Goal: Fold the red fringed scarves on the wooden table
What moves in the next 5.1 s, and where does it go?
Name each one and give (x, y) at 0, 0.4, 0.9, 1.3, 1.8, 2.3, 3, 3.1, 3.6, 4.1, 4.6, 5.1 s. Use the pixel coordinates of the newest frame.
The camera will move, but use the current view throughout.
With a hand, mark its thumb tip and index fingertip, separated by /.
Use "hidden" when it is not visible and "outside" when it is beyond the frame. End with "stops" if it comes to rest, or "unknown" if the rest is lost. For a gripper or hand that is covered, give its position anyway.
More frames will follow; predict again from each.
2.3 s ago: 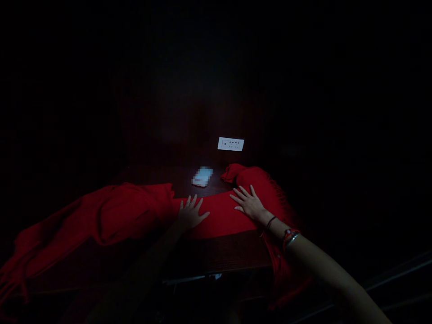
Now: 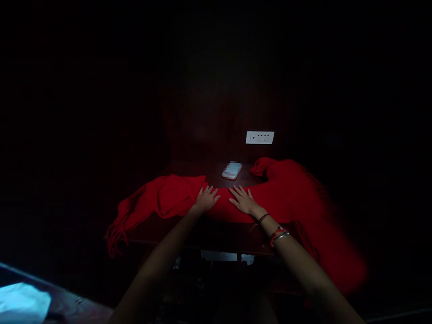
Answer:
red fringed scarf: (198, 196) (198, 196) (197, 193) (199, 191) (203, 191) (207, 195) (202, 194) (203, 190) (205, 203) (203, 194) (213, 203) (212, 200)
left hand: (219, 196)/(217, 188) (207, 185)/(208, 179) (181, 179)/(182, 174) (192, 176)/(190, 178) (200, 174)/(202, 176) (208, 175)/(210, 176) (165, 181)/(163, 184) (159, 163)/(157, 165) (150, 180)/(149, 179) (142, 157)/(142, 155) (210, 200)/(209, 189) (221, 207)/(224, 194)
right hand: (230, 199)/(230, 189) (234, 199)/(235, 191) (217, 188)/(216, 180) (220, 188)/(219, 188) (215, 186)/(214, 179) (212, 184)/(211, 181) (226, 172)/(224, 173) (227, 170)/(224, 172) (230, 173)/(227, 175) (230, 175)/(228, 175) (221, 188)/(221, 178) (234, 200)/(233, 191)

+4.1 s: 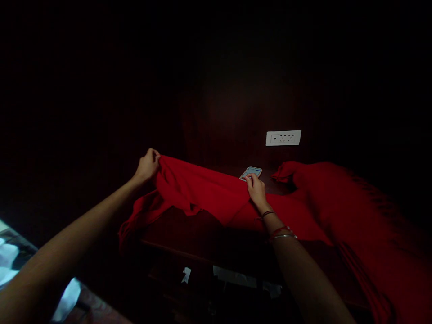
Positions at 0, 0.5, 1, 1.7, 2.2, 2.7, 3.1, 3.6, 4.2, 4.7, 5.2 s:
red fringed scarf: (213, 194) (224, 206) (224, 202) (226, 197) (227, 196) (227, 196) (228, 195) (226, 195) (227, 196) (226, 194) (223, 194)
left hand: (158, 157)/(159, 155) (224, 206)/(224, 193) (236, 215)/(241, 200) (234, 208)/(246, 206) (238, 203)/(236, 201) (238, 206)/(236, 203) (240, 208)/(240, 205) (241, 203)/(241, 205) (217, 205)/(225, 201) (214, 191)/(219, 184) (221, 205)/(219, 201)
right hand: (246, 177)/(244, 178) (237, 193)/(237, 183) (252, 208)/(251, 197) (262, 211)/(254, 206) (252, 210)/(250, 206) (253, 203)/(252, 204) (251, 204)/(248, 205) (250, 204)/(249, 206) (250, 205)/(251, 207) (255, 197)/(256, 200) (256, 198)/(257, 200)

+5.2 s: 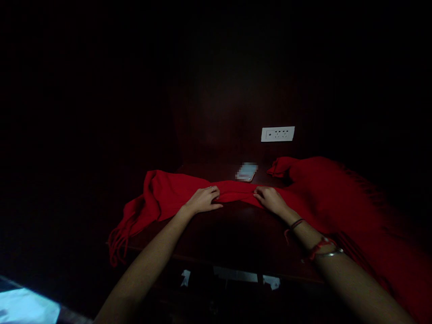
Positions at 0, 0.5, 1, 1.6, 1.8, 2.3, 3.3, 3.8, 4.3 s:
left hand: (221, 203)/(218, 199) (217, 204)/(216, 203) (213, 209)/(213, 209) (218, 210)/(221, 209) (218, 209)/(219, 208) (218, 210)/(219, 202) (215, 208)/(223, 204) (223, 197)/(226, 192) (222, 200)/(222, 199)
right hand: (255, 194)/(255, 196) (248, 206)/(243, 198) (242, 206)/(243, 207) (238, 207)/(240, 209) (238, 208)/(239, 210) (237, 212)/(238, 214) (239, 213)/(235, 212) (247, 191)/(243, 192) (234, 203)/(231, 198)

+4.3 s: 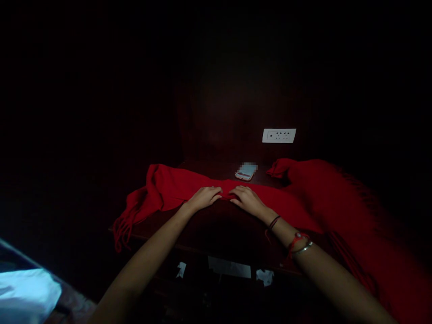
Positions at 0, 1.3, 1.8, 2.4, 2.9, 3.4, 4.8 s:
red fringed scarf: (224, 190) (223, 189) (221, 184) (220, 183) (219, 186) (219, 186) (217, 197)
left hand: (221, 196)/(221, 195) (221, 194)/(220, 195) (206, 187)/(215, 179) (202, 188)/(207, 188) (203, 193)/(209, 194) (209, 196)/(210, 196) (212, 197)/(211, 187)
right hand: (232, 200)/(229, 195) (228, 195)/(227, 192) (242, 182)/(241, 183) (246, 185)/(243, 185) (245, 188)/(243, 189) (243, 190)/(239, 191) (234, 208)/(233, 197)

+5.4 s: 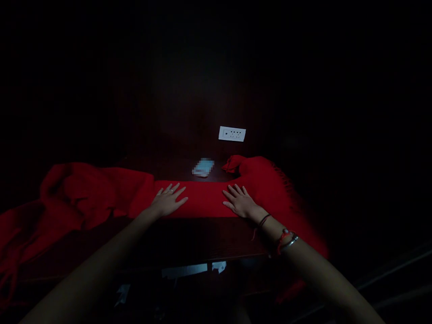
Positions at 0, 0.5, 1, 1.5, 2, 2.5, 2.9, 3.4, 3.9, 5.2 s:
red fringed scarf: (169, 198) (169, 198) (169, 198) (169, 198) (179, 197) (174, 200) (176, 195) (197, 192) (212, 194) (188, 202)
right hand: (224, 200)/(223, 189) (262, 183)/(262, 171) unknown

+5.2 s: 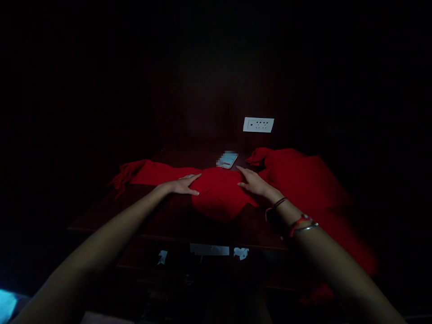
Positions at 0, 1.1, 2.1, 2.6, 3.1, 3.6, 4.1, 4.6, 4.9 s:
red fringed scarf: (213, 191) (212, 185) (214, 185) (214, 178) (211, 188) (210, 184) (214, 180) stops
right hand: (240, 183)/(237, 170) (269, 195)/(267, 184) (260, 171)/(257, 162) (278, 158)/(282, 163) (276, 157)/(275, 157) (258, 201)/(253, 199) (263, 186)/(259, 188) (256, 192)/(256, 194) (270, 178)/(266, 179)

